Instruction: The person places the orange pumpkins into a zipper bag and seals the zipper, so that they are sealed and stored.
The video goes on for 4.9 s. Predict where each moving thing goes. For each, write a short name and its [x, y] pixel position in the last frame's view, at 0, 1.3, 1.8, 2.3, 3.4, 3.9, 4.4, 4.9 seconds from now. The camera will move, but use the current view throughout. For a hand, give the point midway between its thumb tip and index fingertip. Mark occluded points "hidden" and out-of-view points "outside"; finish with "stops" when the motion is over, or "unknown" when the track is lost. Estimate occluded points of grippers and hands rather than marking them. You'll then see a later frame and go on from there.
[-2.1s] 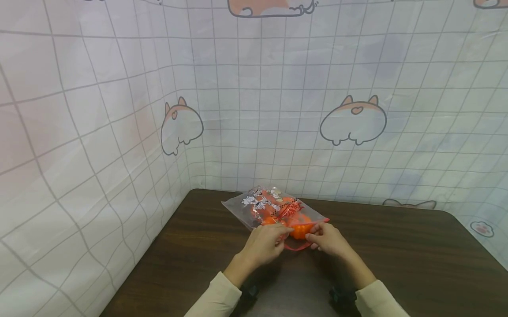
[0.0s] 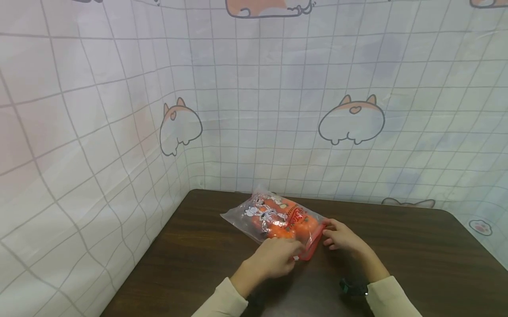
left hand: [296, 253] [292, 243] [293, 239] [298, 237] [295, 231] [291, 226] [288, 223] [285, 218]
right hand: [320, 224] [305, 245] [303, 247] [304, 239] [304, 242] [306, 241] [311, 241] [317, 241]

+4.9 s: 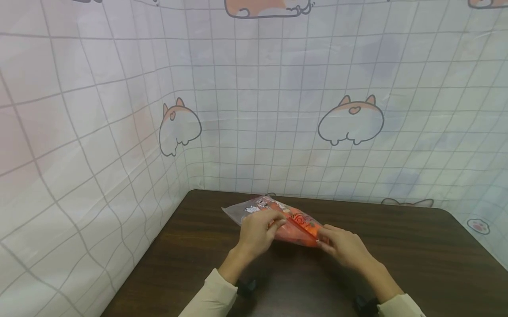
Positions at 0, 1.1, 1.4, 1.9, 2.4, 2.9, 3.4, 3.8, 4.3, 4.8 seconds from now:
left hand: [284, 219] [282, 217] [282, 215] [280, 213] [279, 213] [276, 211] [276, 210] [275, 209] stops
right hand: [315, 241] [323, 236] [320, 235] [319, 236] [318, 232] [321, 231] [324, 229] [325, 228] [329, 229] [331, 229]

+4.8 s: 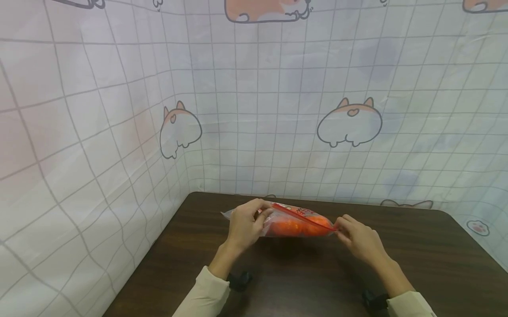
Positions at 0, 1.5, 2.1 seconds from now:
clear zipper bag of orange pumpkins: [284, 221] [287, 224] [290, 235]
left hand: [272, 208] [283, 219] [300, 255]
right hand: [331, 230] [336, 234] [345, 229]

